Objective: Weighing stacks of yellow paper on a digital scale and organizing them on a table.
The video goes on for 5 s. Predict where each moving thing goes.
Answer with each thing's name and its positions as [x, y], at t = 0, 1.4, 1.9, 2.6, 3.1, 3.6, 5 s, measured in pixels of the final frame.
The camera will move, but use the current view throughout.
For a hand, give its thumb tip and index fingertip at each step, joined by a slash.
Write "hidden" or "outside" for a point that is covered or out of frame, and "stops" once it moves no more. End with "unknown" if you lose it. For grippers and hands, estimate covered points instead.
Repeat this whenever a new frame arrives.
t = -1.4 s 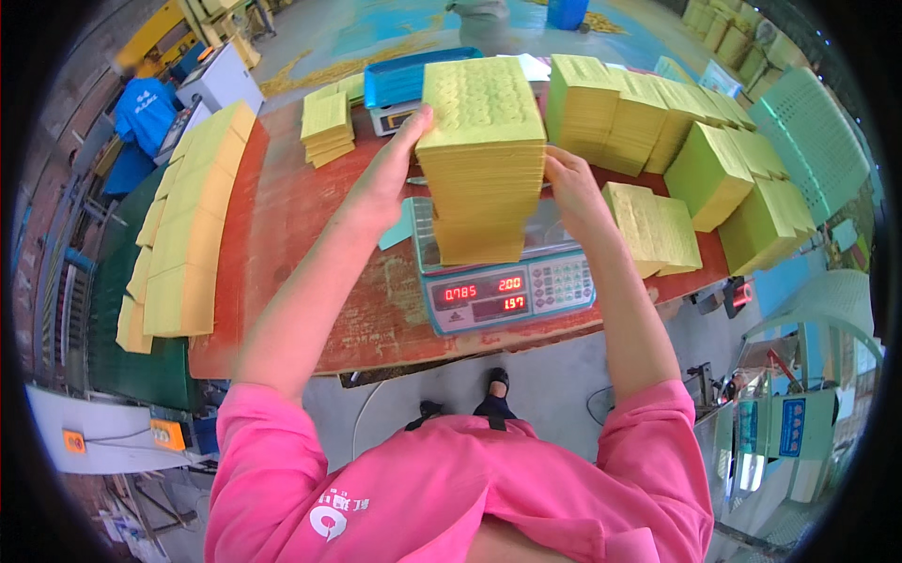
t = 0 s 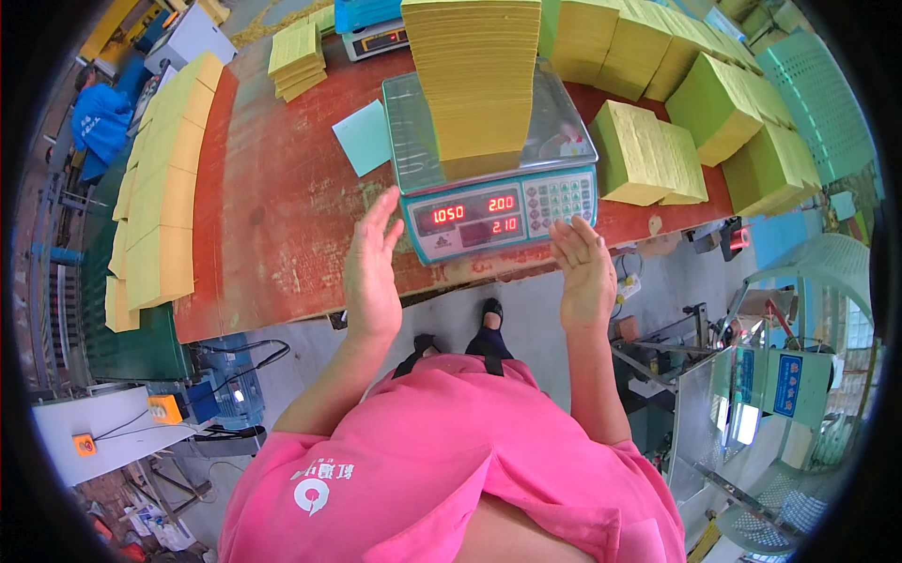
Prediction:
tall stack of yellow paper: [476, 77] [460, 53] [460, 54] [451, 65] [451, 65] [451, 65] [464, 108]
short stack of yellow paper: [681, 163] [681, 163] [681, 163] [657, 148] [661, 168] [678, 161] [678, 161]
left hand: [356, 226]/[391, 193] [458, 21]/outside outside [661, 224]/[678, 186] [636, 209]/[651, 166] [612, 238]/[616, 223] [402, 40]/[421, 61]
right hand: [601, 239]/[574, 219] [591, 218]/[565, 218] [566, 217]/[542, 215] [697, 182]/[697, 150] [687, 180]/[690, 155] [675, 170]/[674, 145] [507, 178]/[478, 191]

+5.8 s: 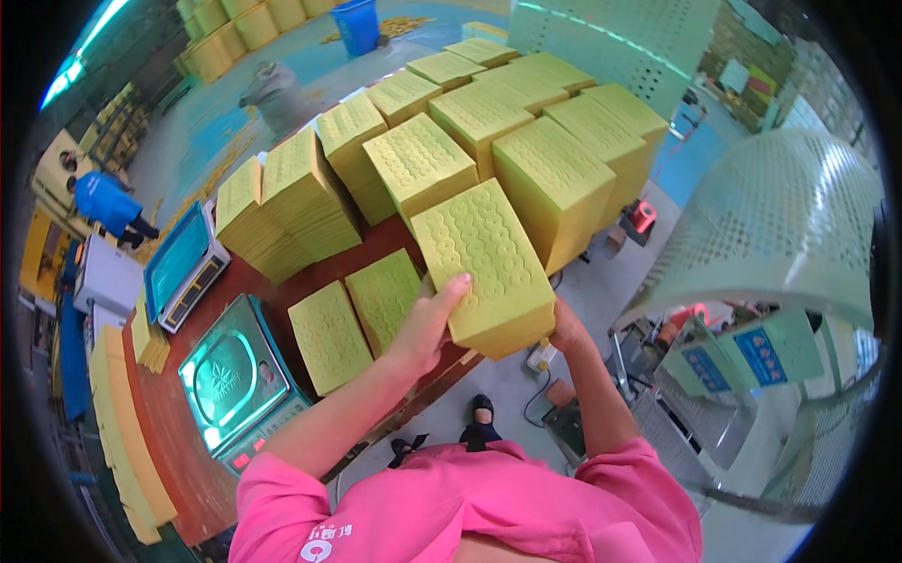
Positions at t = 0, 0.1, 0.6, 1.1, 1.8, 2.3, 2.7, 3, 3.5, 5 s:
tall stack of yellow paper: [486, 274] [493, 253] [503, 244] [498, 233] stops
teal digital scale with steel pan: [242, 387] [242, 387] [242, 387] [242, 387] [242, 387] [242, 387] [252, 400] [250, 400] [223, 439] [196, 430]
short stack of yellow paper: [331, 338] [331, 338] [331, 338] [331, 338] [331, 338] [331, 338] [331, 338] [331, 338] [331, 338] [250, 398]
short stack of yellow paper: [386, 298] [386, 298] [386, 298] [386, 298] [386, 298] [386, 298] [386, 298] [386, 298] [386, 298] [297, 351]
left hand: [456, 273]/[466, 268] [468, 257]/[470, 255] [498, 237]/[457, 228] [498, 247]/[467, 232] [384, 439]/[400, 431] [207, 463]/[215, 462] [210, 421]/[221, 409] [214, 422]/[224, 408] [193, 464]/[207, 455] [266, 361]/[250, 333]
right hand: [539, 283]/[518, 287] [543, 273]/[525, 278] [554, 301]/[534, 303] [550, 296]/[530, 300] [477, 432]/[468, 432] [370, 441]/[360, 435] [280, 357]/[297, 336] [277, 363]/[299, 346] [236, 421]/[251, 398] [311, 359]/[329, 339]

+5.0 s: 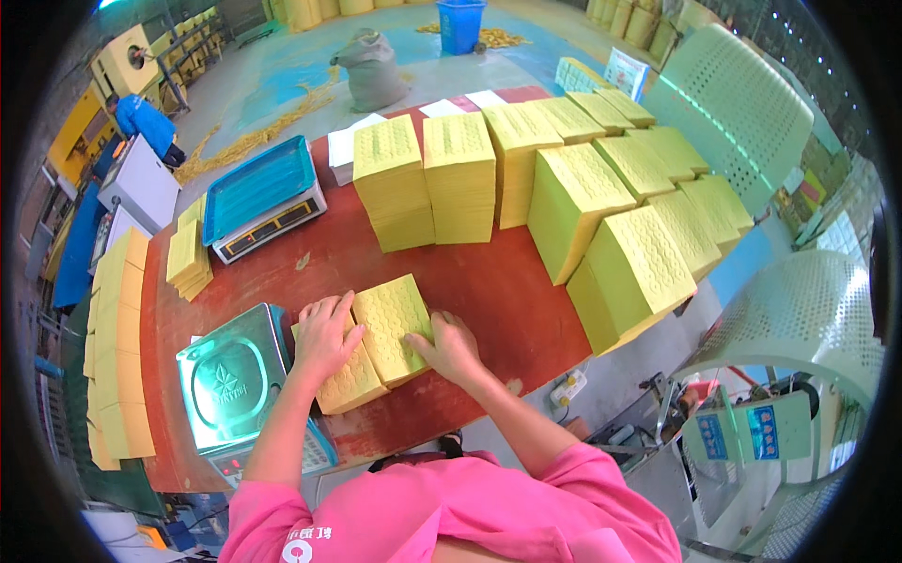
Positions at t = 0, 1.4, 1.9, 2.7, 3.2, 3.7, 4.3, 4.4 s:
row of six yellow paper stacks: [500, 162] [518, 164] [514, 172] [518, 161] [516, 166] [519, 158] [505, 133] [502, 131]
left hand: [360, 328]/[349, 294] [408, 256]/[383, 237] [425, 267]/[402, 256] [385, 297]/[364, 275] [383, 314]/[372, 302] [394, 295]/[377, 280] [397, 226]/[381, 223] [393, 222]/[378, 220]
right hand: [410, 340]/[432, 325] [635, 107]/[640, 120] [623, 107]/[627, 121] [640, 103]/[639, 119] [635, 112]/[636, 127] [632, 106]/[632, 122] [621, 91]/[619, 107] [615, 90]/[612, 104]

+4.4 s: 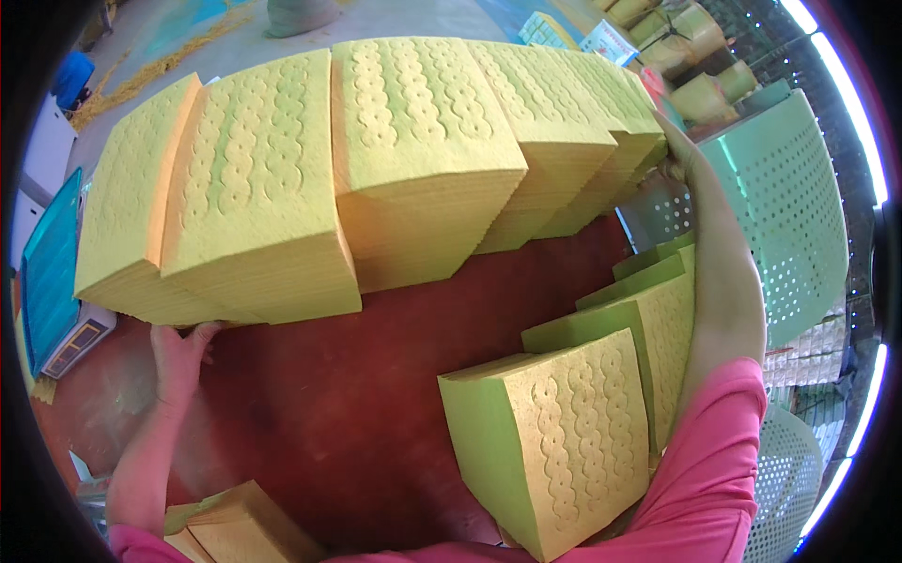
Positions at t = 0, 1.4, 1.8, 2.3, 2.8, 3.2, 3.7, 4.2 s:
row of six yellow paper stacks: [416, 166] [462, 127] stops
row of four yellow paper stacks: [620, 383] [620, 383] [620, 383] [609, 325] [609, 334] [572, 294] [544, 257] [545, 252]
left hand: [213, 319]/[194, 309] [235, 404]/[207, 343] [407, 515]/[388, 437] [457, 478]/[439, 425] [483, 453]/[479, 420] [431, 416]/[419, 385] [382, 372]/[349, 333] [409, 362]/[368, 317]
right hand: [649, 107]/[629, 121] [751, 159]/[739, 171] [749, 265]/[734, 272] [715, 266]/[699, 268] [710, 261]/[692, 265] [688, 221]/[666, 229] [688, 205]/[655, 210] [675, 204]/[652, 198]

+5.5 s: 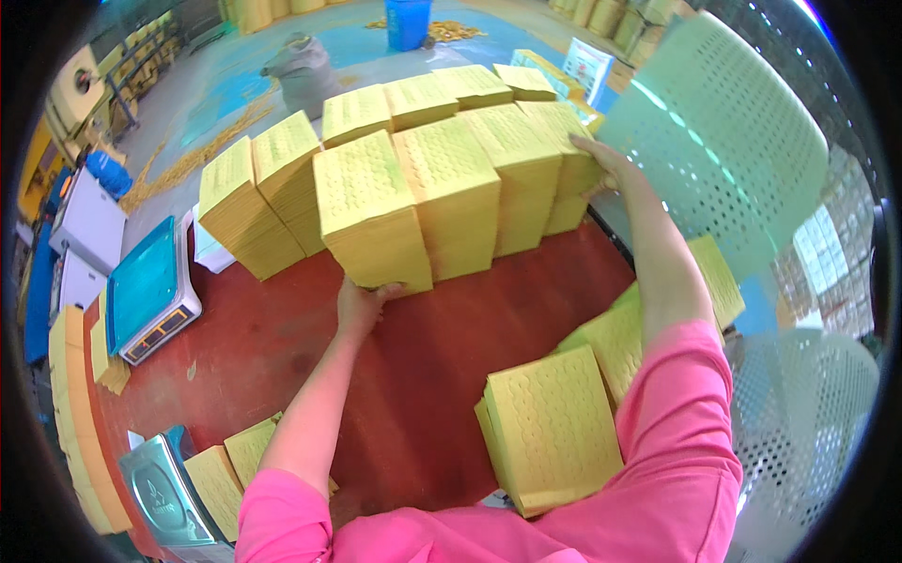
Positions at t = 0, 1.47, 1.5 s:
tall stack of yellow paper: [550, 429] [519, 401] [517, 398]
row of three yellow paper stacks: [627, 327] [630, 292] [629, 290]
left hand: [397, 289]/[374, 269] [490, 444]/[484, 414] [486, 442]/[480, 412]
right hand: [567, 133]/[571, 143] [686, 242]/[680, 254] [683, 240]/[677, 253]

